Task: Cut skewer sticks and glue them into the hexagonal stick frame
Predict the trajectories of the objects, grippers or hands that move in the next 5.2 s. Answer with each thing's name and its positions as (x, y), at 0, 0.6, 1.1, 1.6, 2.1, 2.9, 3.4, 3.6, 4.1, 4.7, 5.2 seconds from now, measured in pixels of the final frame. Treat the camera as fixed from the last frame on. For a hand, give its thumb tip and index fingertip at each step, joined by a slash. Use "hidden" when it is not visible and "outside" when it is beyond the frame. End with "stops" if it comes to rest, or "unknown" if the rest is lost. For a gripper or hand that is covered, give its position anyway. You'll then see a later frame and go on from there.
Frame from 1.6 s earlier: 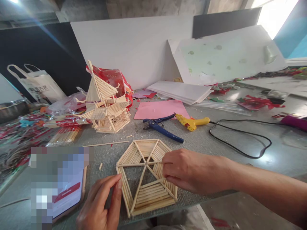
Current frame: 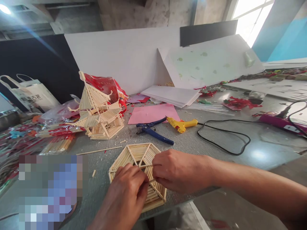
blue-handled cutting pliers: (152, 130) (152, 130) (147, 128) (149, 125) (148, 135) (148, 136) (146, 136) (145, 133) (138, 129) (132, 130) (132, 132)
wooden skewer stick: (151, 181) (131, 122) (116, 124) (117, 118) (126, 122) (129, 122) (130, 124) (128, 124) (121, 124) (104, 125) (102, 123)
left hand: (143, 181)/(148, 187) (124, 140)/(124, 141) (117, 129)/(117, 130) (117, 130)/(117, 131) (124, 132)/(124, 132) (126, 132)/(123, 129) (126, 132)/(123, 128) (124, 132)/(121, 127) (118, 132)/(120, 134) (115, 132)/(116, 133) (115, 135)/(117, 136)
right hand: (160, 180)/(162, 181) (154, 129)/(155, 120) (150, 135)/(151, 129) (155, 133)/(155, 131) (153, 143)/(154, 141) (153, 144)/(154, 143) (153, 143)/(154, 142) (152, 140)/(152, 139) (145, 136)/(148, 137) (137, 138)/(142, 138) (133, 140)/(142, 138)

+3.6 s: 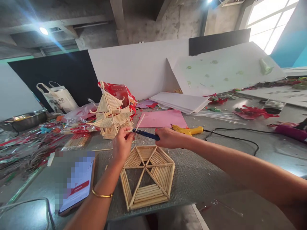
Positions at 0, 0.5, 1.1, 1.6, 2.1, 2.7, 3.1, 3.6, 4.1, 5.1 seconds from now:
blue-handled cutting pliers: (152, 135) (146, 132) (141, 132) (141, 134) (139, 135) (148, 134) (150, 136) (154, 137) stops
wooden skewer stick: (137, 127) (131, 127) (116, 126) (114, 124) (115, 126) (128, 135) (136, 150) (152, 180) (151, 182) (148, 159)
left hand: (134, 133)/(131, 129) (128, 134)/(130, 135) (125, 133)/(126, 135) (125, 136)/(127, 138) (124, 138)/(125, 140) (130, 137)/(130, 139) (151, 172)/(151, 173) (150, 182)/(152, 183) (150, 184)/(152, 185) (149, 159)/(148, 162)
right hand: (158, 142)/(159, 142) (152, 138)/(155, 140) (145, 140)/(149, 140) (141, 142)/(149, 140) (139, 143)/(148, 141) (144, 141)/(155, 139) (146, 142)/(154, 133) (150, 137)/(155, 133) (151, 139)/(155, 135) (155, 145)/(159, 138)

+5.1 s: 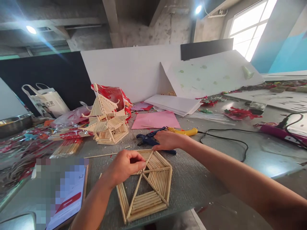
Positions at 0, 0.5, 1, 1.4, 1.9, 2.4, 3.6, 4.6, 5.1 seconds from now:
blue-handled cutting pliers: (151, 139) (152, 140) (147, 129) (143, 136) (140, 141) (140, 143) (140, 142) (139, 138) (145, 131)
wooden skewer stick: (145, 164) (135, 149) (125, 139) (123, 139) (122, 140) (122, 139) (122, 139) (121, 136) (116, 136)
left hand: (146, 165)/(146, 168) (137, 147)/(136, 149) (127, 141)/(126, 142) (125, 140)/(123, 140) (125, 139)/(122, 141) (124, 139)/(120, 141) (124, 139)/(119, 142) (124, 138)/(120, 138) (119, 136)/(117, 137)
right hand: (152, 149)/(156, 142) (156, 147)/(154, 138) (153, 136)/(152, 132) (152, 145)/(147, 138) (150, 149)/(149, 146) (149, 150)/(149, 148) (149, 150)/(149, 148) (137, 146)/(147, 145) (145, 138)/(151, 134)

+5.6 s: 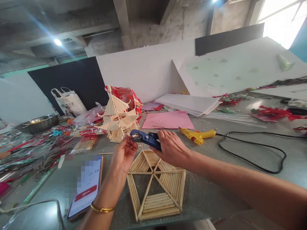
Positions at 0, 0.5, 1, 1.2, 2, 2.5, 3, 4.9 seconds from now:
blue-handled cutting pliers: (150, 139) (150, 138) (154, 135) (162, 134) (165, 136) stops
wooden skewer stick: (130, 137) (131, 138) (133, 137) (141, 141) (160, 191) (160, 192) (160, 193) (158, 171)
left hand: (129, 135)/(128, 136) (132, 136)/(131, 136) (132, 136)/(133, 136) (140, 139)/(140, 141) (160, 193)/(161, 194) (158, 194)/(160, 195) (159, 194)/(161, 195) (159, 171)/(157, 172)
right hand: (152, 146)/(158, 139) (152, 145)/(158, 139) (154, 140)/(161, 139) (160, 141)/(167, 135) (158, 141)/(164, 134) (157, 140)/(163, 134) (157, 142)/(163, 137) unknown

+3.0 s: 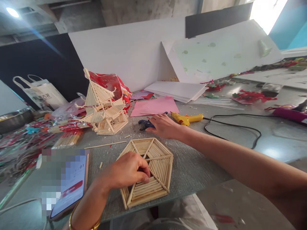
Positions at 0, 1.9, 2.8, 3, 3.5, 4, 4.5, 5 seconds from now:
yellow hot glue gun: (186, 119) hidden (169, 141) (168, 143) (168, 143) (168, 144) (164, 147) (162, 151)
wooden skewer stick: (149, 178) (146, 159) (134, 135) (136, 135) (136, 137) (135, 134) (126, 131) (129, 133)
left hand: (148, 180)/(150, 180) (147, 159)/(146, 160) (134, 137)/(133, 135) (134, 137)/(133, 135) (135, 138)/(135, 136) (134, 138)/(134, 136) (123, 128)/(122, 130) (127, 130)/(126, 132)

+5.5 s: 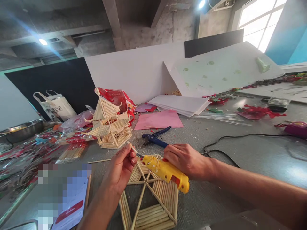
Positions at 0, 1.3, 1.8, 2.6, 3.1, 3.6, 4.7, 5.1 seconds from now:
yellow hot glue gun: (166, 171) (178, 128) (176, 131) (175, 134) (175, 135) (175, 136) (175, 137) (175, 139)
wooden skewer stick: (133, 149) (150, 183) (154, 202) stops
left hand: (132, 146)/(131, 148) (150, 185)/(150, 186) (153, 205)/(154, 204) (148, 203)/(153, 207) (149, 202)/(154, 209) stops
right hand: (167, 159)/(169, 164) (181, 131)/(183, 130) (177, 135)/(181, 133) (176, 138)/(179, 136) (176, 139)/(179, 138) (177, 140)/(180, 139) (177, 142)/(180, 139) (180, 145)/(181, 141)

